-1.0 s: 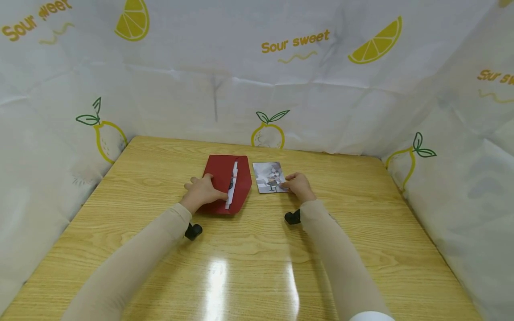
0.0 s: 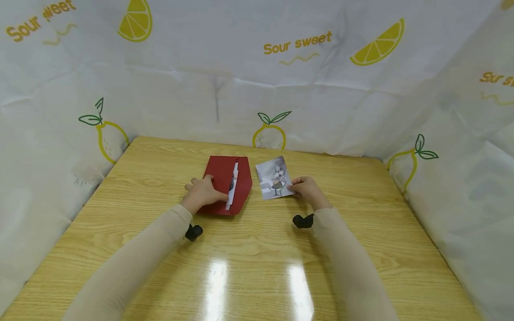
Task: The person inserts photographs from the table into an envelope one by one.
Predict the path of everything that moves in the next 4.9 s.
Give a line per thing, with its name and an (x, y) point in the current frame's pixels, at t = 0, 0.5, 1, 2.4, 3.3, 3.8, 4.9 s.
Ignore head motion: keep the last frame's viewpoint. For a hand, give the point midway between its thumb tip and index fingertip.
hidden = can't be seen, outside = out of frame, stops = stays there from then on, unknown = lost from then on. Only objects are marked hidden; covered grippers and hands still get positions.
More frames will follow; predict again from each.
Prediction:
printed photograph: (274, 178) (285, 174) (270, 177) (252, 185) (249, 187) (250, 188) (245, 184)
right hand: (295, 187) (307, 182) (292, 185) (272, 193) (269, 194) (271, 195) (262, 190)

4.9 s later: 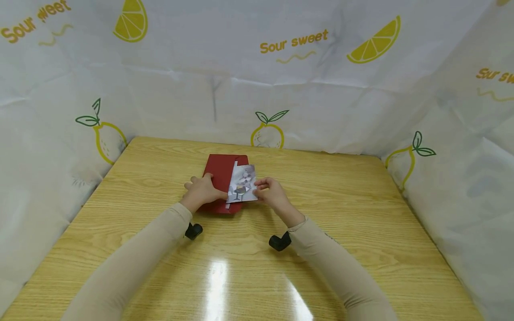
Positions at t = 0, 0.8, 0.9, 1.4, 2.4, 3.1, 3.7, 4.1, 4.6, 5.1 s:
right hand: (260, 189) (257, 187) (256, 187) (252, 188) (246, 190) (245, 190) (245, 189) stops

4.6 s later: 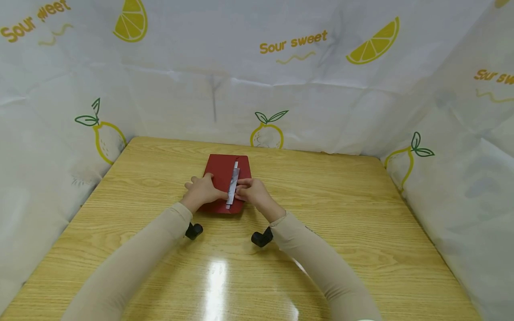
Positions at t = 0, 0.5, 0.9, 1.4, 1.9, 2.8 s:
right hand: (241, 187) (241, 187) (241, 187) (244, 183) (266, 174) unknown

